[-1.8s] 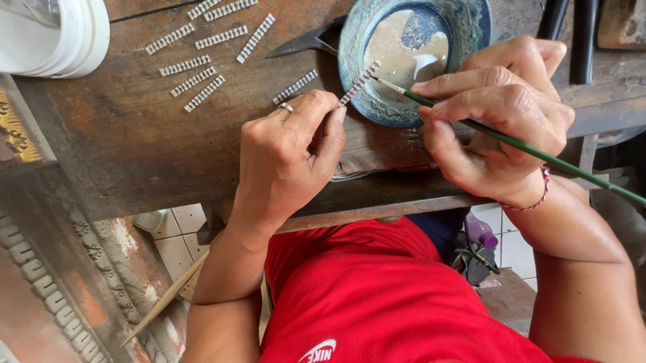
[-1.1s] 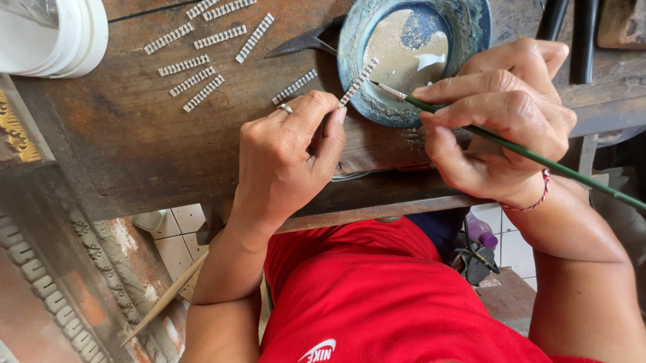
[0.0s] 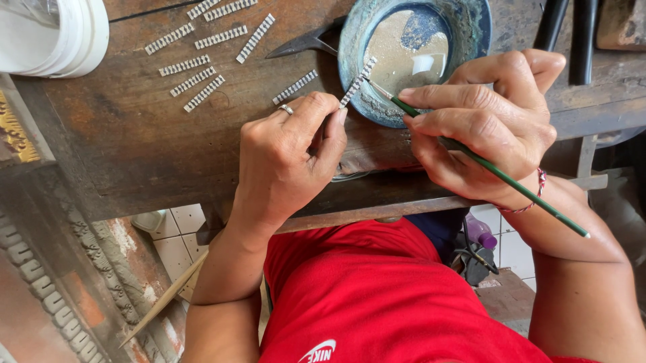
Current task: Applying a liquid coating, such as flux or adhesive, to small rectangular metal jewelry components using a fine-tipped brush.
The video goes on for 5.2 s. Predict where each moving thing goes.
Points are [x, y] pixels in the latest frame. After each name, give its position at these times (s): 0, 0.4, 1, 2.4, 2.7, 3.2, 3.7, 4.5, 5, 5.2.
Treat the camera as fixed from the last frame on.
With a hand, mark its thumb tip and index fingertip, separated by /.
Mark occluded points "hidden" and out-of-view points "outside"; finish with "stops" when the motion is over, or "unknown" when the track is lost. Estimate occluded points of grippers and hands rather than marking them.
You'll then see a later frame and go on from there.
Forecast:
green fine-tipped paintbrush: [471, 153] [471, 153] [471, 155] [483, 156] [477, 154] [473, 152] [477, 155] [518, 133] [486, 152] [483, 152]
right hand: [420, 120]/[418, 122] [421, 119]/[417, 123] [422, 120]/[419, 124] [428, 123]/[429, 125] [423, 123]/[425, 125] [425, 117]/[422, 122] [424, 119]/[425, 124] [443, 100]/[451, 114] [423, 117]/[429, 123] [425, 119]/[423, 121]

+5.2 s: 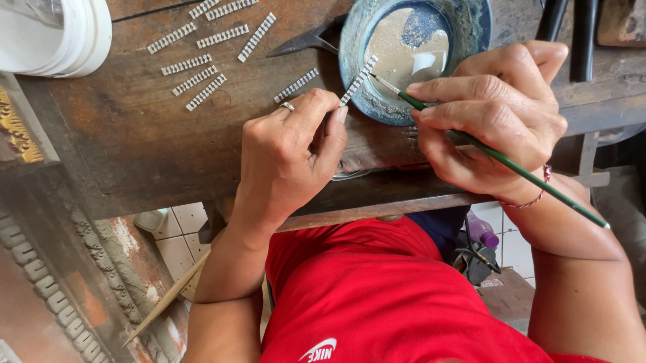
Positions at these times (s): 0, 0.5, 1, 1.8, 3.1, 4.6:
green fine-tipped paintbrush: [482, 146] [480, 145] [481, 145] [567, 31] [543, 29] [493, 77]
small segmented silver strip: [359, 80] [359, 78] [359, 79] [354, 75] [348, 91] [352, 101]
left hand: [335, 107]/[335, 114] [335, 107]/[335, 111] [336, 107]/[336, 114] [329, 103]/[329, 108] [319, 93]/[322, 96] [325, 96]/[327, 99]
right hand: [425, 114]/[423, 116] [423, 109]/[422, 115] [423, 112]/[423, 115] [527, 25]/[589, 15] [495, 26]/[534, 22] [428, 84]/[486, 71]

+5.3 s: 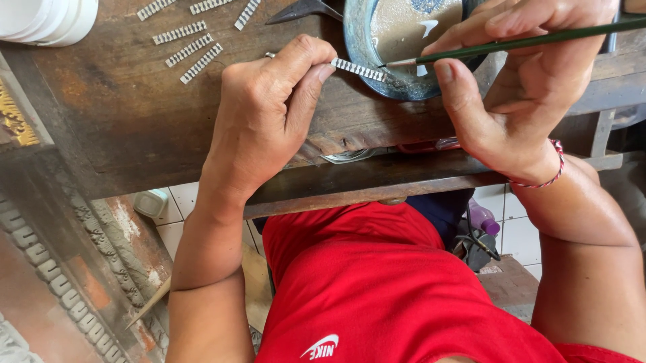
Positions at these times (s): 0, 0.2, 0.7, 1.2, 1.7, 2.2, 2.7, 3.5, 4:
green fine-tipped paintbrush: [513, 43] [510, 46] outside outside outside [519, 76] [507, 82] stops
right hand: [443, 51]/[511, 32] [437, 55]/[502, 33] outside outside outside [437, 72]/[464, 72] [426, 73]/[449, 79] [419, 73]/[441, 82] [424, 71]/[446, 81]

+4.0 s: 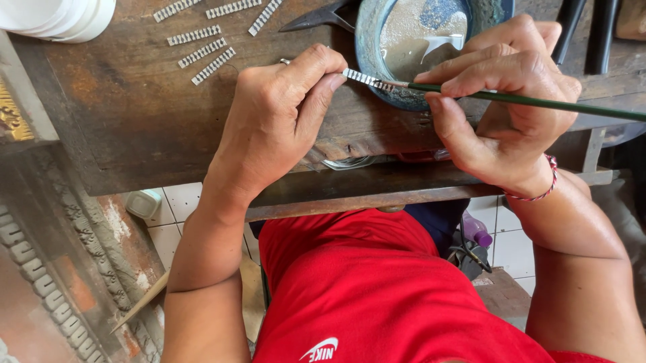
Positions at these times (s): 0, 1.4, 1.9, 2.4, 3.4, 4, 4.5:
green fine-tipped paintbrush: [510, 98] [511, 95] [509, 98] [507, 99] [583, 28] [574, 36] [520, 98]
right hand: [432, 84]/[453, 93] [437, 84]/[456, 91] [436, 84]/[458, 91] [433, 85]/[453, 92] [518, 19]/[553, 15] [528, 25]/[563, 26] [449, 84]/[464, 94]

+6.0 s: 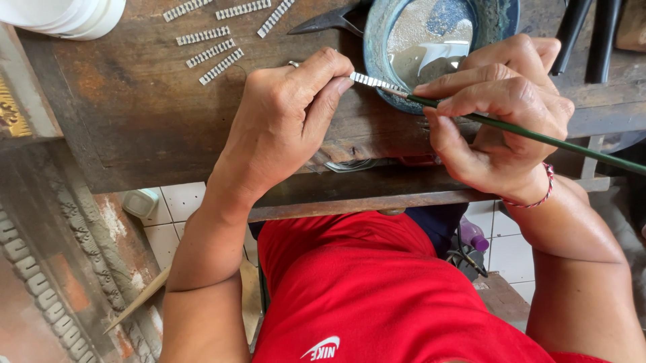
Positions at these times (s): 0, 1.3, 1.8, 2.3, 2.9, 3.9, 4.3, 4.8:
green fine-tipped paintbrush: [508, 127] [507, 123] [506, 122] [506, 122] [587, 51] [567, 57] [522, 119] [527, 117]
right hand: [432, 101]/[444, 113] [435, 97]/[451, 109] [435, 95]/[450, 108] [435, 95]/[448, 108] [535, 41]/[621, 28] [521, 43]/[567, 44] [447, 96]/[461, 108] [455, 99]/[470, 106]

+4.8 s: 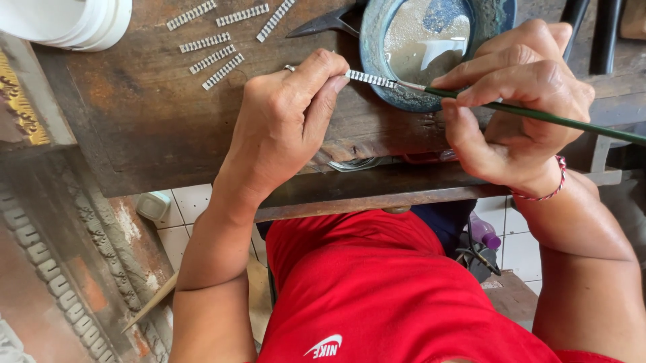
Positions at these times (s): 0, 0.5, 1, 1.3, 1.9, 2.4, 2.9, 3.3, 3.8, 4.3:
green fine-tipped paintbrush: [523, 111] [514, 121] [509, 121] [507, 119] [508, 117] [509, 115] stops
right hand: [450, 95]/[465, 101] [438, 98]/[452, 110] [436, 98]/[445, 110] [435, 95]/[445, 107] [438, 94]/[445, 108] [439, 93]/[445, 104] [440, 93]/[448, 104] [439, 93]/[448, 104] [437, 94]/[448, 106] [441, 91]/[453, 103]

